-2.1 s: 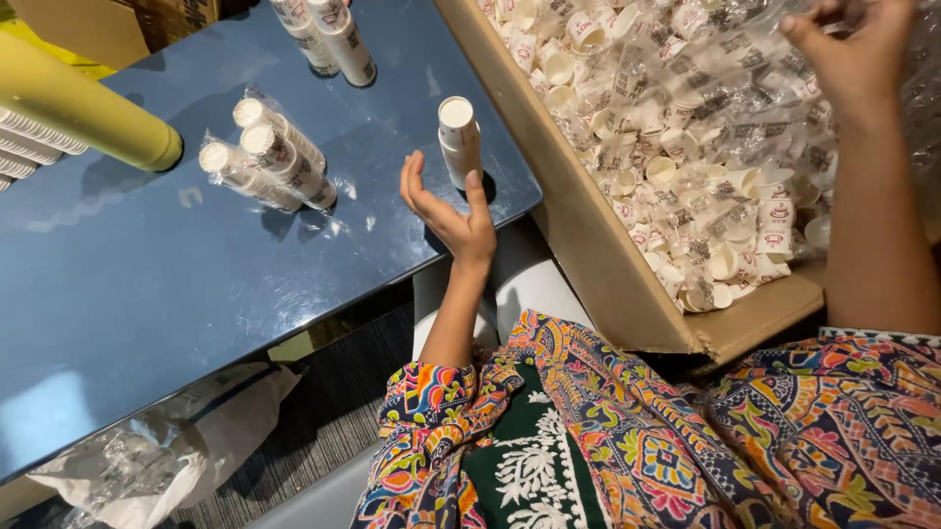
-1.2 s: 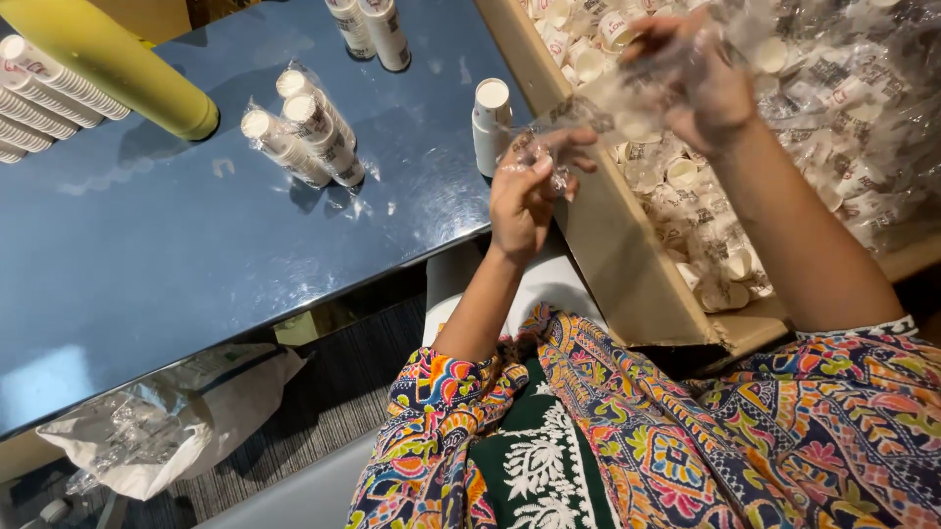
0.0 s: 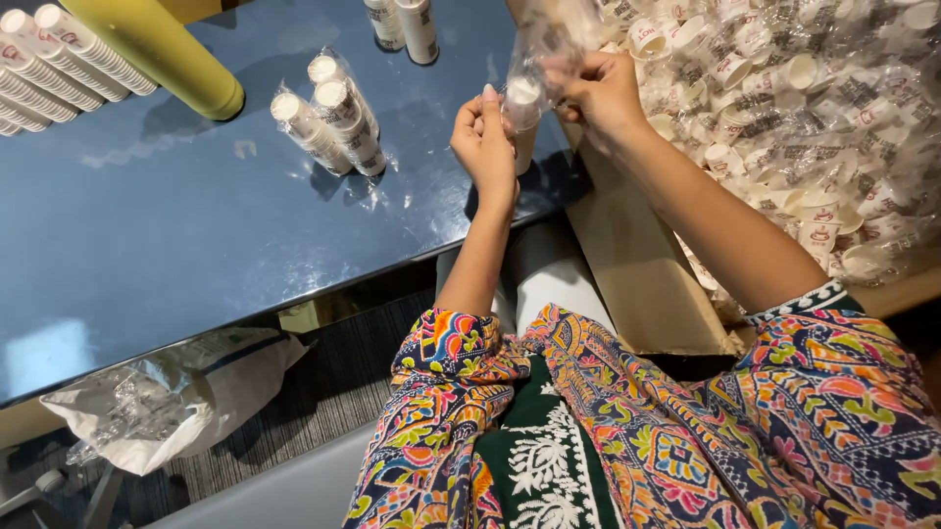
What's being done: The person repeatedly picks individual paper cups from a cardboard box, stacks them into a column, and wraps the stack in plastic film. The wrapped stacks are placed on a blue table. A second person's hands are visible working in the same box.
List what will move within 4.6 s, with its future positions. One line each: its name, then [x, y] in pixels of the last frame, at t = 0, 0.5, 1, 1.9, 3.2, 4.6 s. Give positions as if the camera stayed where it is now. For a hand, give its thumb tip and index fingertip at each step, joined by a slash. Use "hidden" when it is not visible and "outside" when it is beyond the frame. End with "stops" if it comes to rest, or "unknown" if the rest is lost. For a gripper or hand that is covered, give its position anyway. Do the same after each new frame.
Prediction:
tall stack of paper cups: [520, 123] [518, 137] [506, 183] [478, 145] [518, 141] [309, 155]
clear plastic sleeve: [541, 62] [514, 110] [505, 191] [477, 138] [513, 132] [309, 155]
left hand: [487, 91]/[499, 102] [499, 149]/[489, 162] [488, 143]/[492, 151] [521, 170]/[451, 88] [524, 155]/[501, 125] [350, 166]/[292, 171]
right hand: [547, 73]/[546, 71] [541, 144]/[533, 138] [525, 134]/[520, 132] [533, 88]/[527, 80] [523, 141]/[531, 117] [547, 166]/[543, 160]

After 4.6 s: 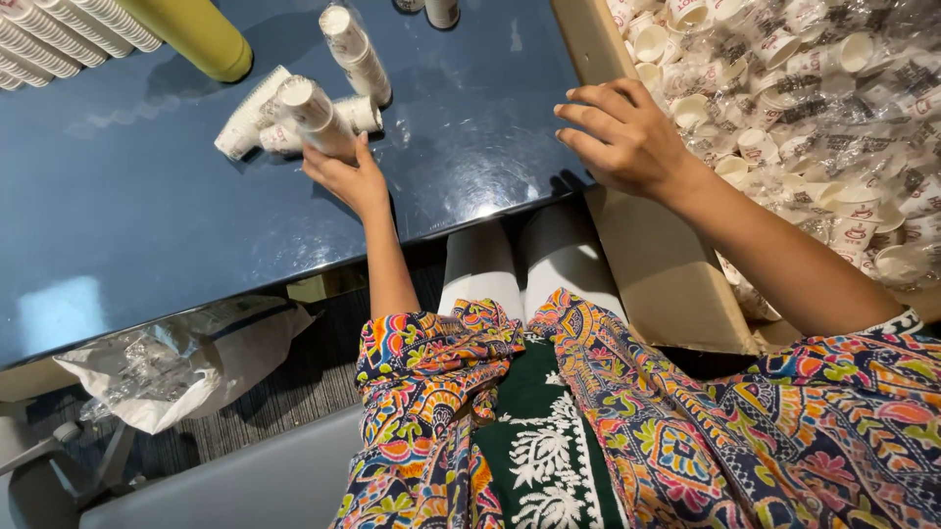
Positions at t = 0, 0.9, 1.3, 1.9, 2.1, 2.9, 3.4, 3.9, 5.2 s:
tall stack of paper cups: [319, 121] [338, 99] stops
white printed paper cup: hidden hidden hidden hidden [730, 153] [783, 63] [798, 59] [773, 47] hidden
left hand: [361, 134]/[301, 138] [728, 161]/[722, 121] [704, 215]/[696, 216] [699, 220]/[693, 218] [711, 234]/[699, 206] [754, 110]/[737, 75] [730, 85]/[724, 86] [705, 86]/[699, 86] [721, 91]/[714, 81]
right hand: [572, 140]/[568, 134] [694, 153]/[689, 116] [851, 89]/[851, 74] [751, 163]/[741, 131] [749, 183]/[747, 145] [772, 83]/[777, 48] [801, 72]/[819, 59] [783, 55]/[801, 13] [704, 146]/[715, 135]

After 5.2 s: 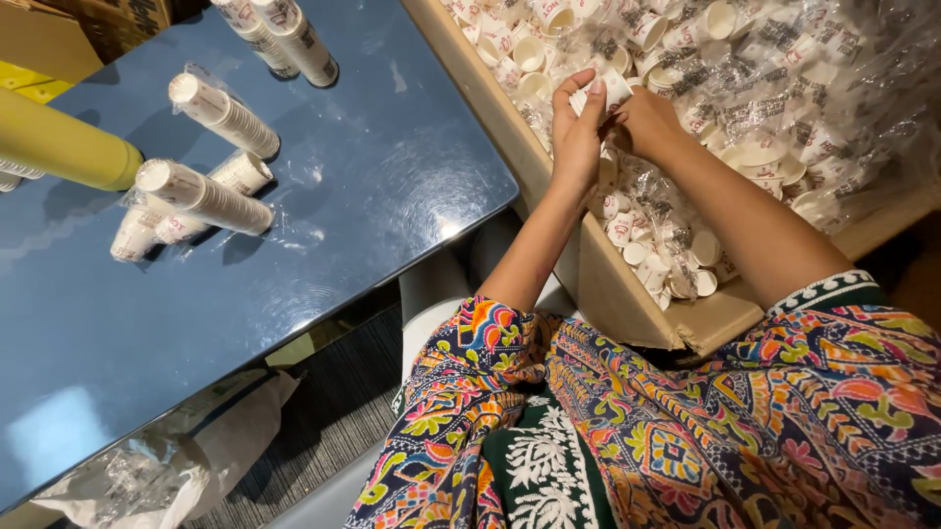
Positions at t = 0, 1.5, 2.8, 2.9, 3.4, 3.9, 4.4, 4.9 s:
short stack of paper cups: [598, 96] [614, 104] [604, 96] [596, 96] [602, 101] [629, 121] [625, 104] [646, 105]
white printed paper cup: hidden hidden [641, 40] [629, 61] hidden hidden hidden hidden
left hand: [596, 84]/[590, 73] [624, 99]/[617, 86] [592, 88]/[592, 85] [587, 87]/[585, 87] [621, 87]/[596, 75] [627, 96]/[622, 96] [605, 83]/[617, 80] [621, 74]/[630, 71]
right hand: [607, 130]/[615, 117] [656, 77]/[667, 72] [648, 31]/[647, 9] [640, 55]/[646, 39] [633, 81]/[620, 89] [622, 163]/[626, 120] [646, 103]/[637, 21] [610, 192]/[596, 162]

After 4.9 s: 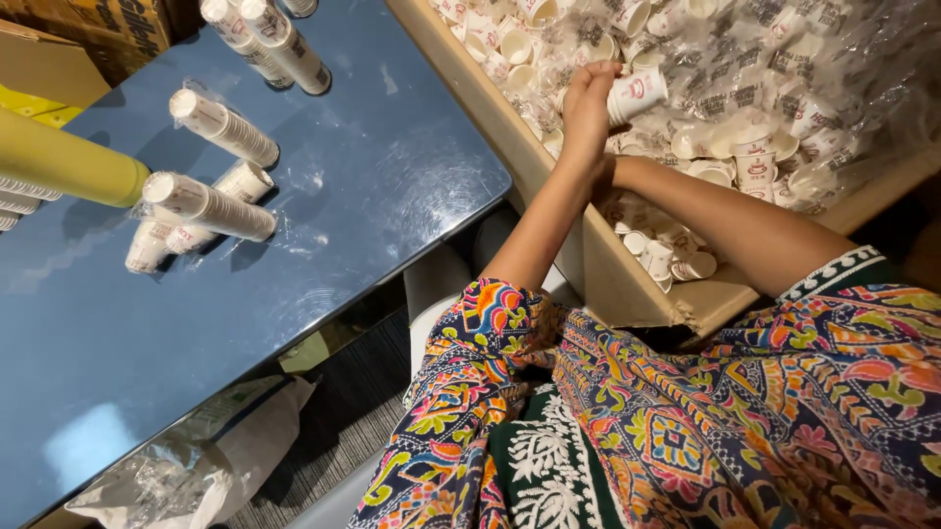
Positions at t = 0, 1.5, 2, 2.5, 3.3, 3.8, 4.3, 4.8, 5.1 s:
short stack of paper cups: [632, 96] [600, 103] [605, 88] [598, 87] [597, 96] [589, 95] [593, 82] [602, 88] [602, 88]
white printed paper cup: hidden hidden hidden hidden [649, 12] [610, 44] hidden hidden hidden
white printed paper cup: hidden hidden hidden hidden hidden hidden hidden [652, 37] [588, 35]
left hand: [604, 66]/[614, 62] [568, 87]/[580, 84] [607, 83]/[606, 75] [598, 78]/[587, 73] [593, 82]/[586, 80] [569, 76]/[570, 74] [591, 78]/[585, 67] [600, 82]/[591, 70] [598, 84]/[591, 73]
right hand: [602, 185]/[587, 156] [645, 48]/[619, 52] [630, 59]/[620, 68] [596, 178]/[588, 170] [630, 29]/[649, 3] [609, 41]/[628, 28] [625, 84]/[626, 74] [645, 80]/[653, 20] [666, 3]/[665, 10]

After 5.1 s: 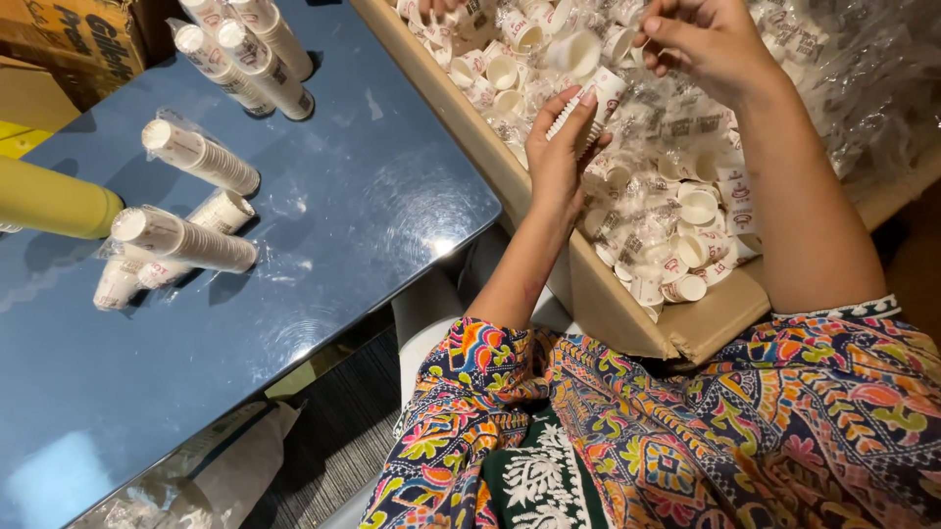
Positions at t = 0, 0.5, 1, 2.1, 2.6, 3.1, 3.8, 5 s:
short stack of paper cups: [590, 104] [572, 104] [569, 106] [589, 103] [596, 100] [597, 99] [602, 101] [633, 123]
left hand: [586, 100]/[579, 90] [567, 97]/[561, 87] [559, 99]/[552, 89] [590, 102]/[584, 83] [594, 99]/[587, 81] [595, 97]/[589, 82] [602, 101]/[594, 83] [631, 110]/[646, 109]
right hand: [648, 24]/[647, 31] [583, 141]/[576, 110] [585, 118]/[582, 99] [642, 85]/[645, 46] [648, 129]/[654, 99] [670, 67]/[718, 66] [630, 159]/[642, 112] [666, 66]/[653, 58]

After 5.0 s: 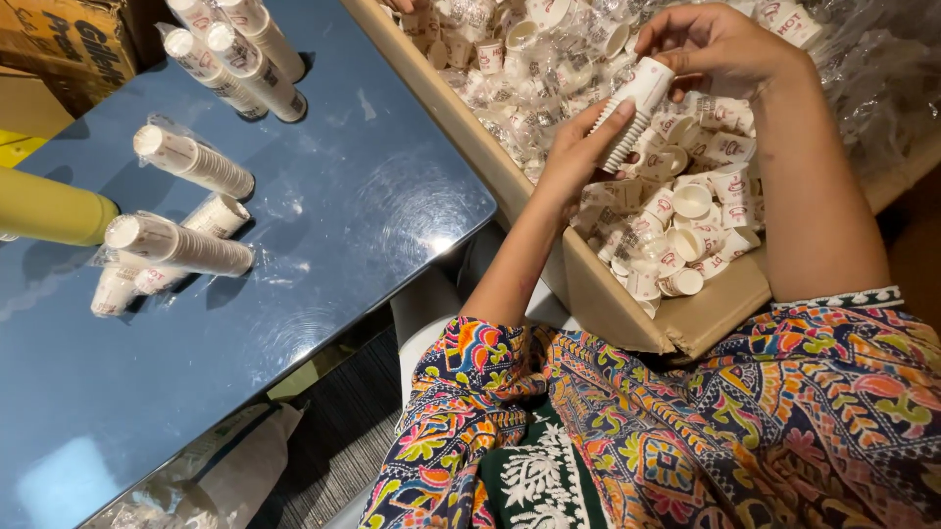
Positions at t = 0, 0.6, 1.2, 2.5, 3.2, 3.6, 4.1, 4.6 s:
white printed paper cup: hidden hidden hidden [692, 34] [694, 33] [651, 50] hidden hidden
left hand: [624, 107]/[639, 106] [628, 104]/[637, 123] [629, 109]/[635, 123] [627, 122]/[591, 60] [609, 110]/[596, 66] [604, 105]/[610, 81] [597, 100]/[609, 87] [599, 100]/[613, 92]
right hand: [659, 63]/[646, 56] [635, 154]/[640, 167] [659, 94]/[652, 82] [704, 46]/[674, 28] [728, 12]/[706, 18] [671, 42]/[647, 37] [632, 121]/[632, 107] [648, 71]/[633, 74]

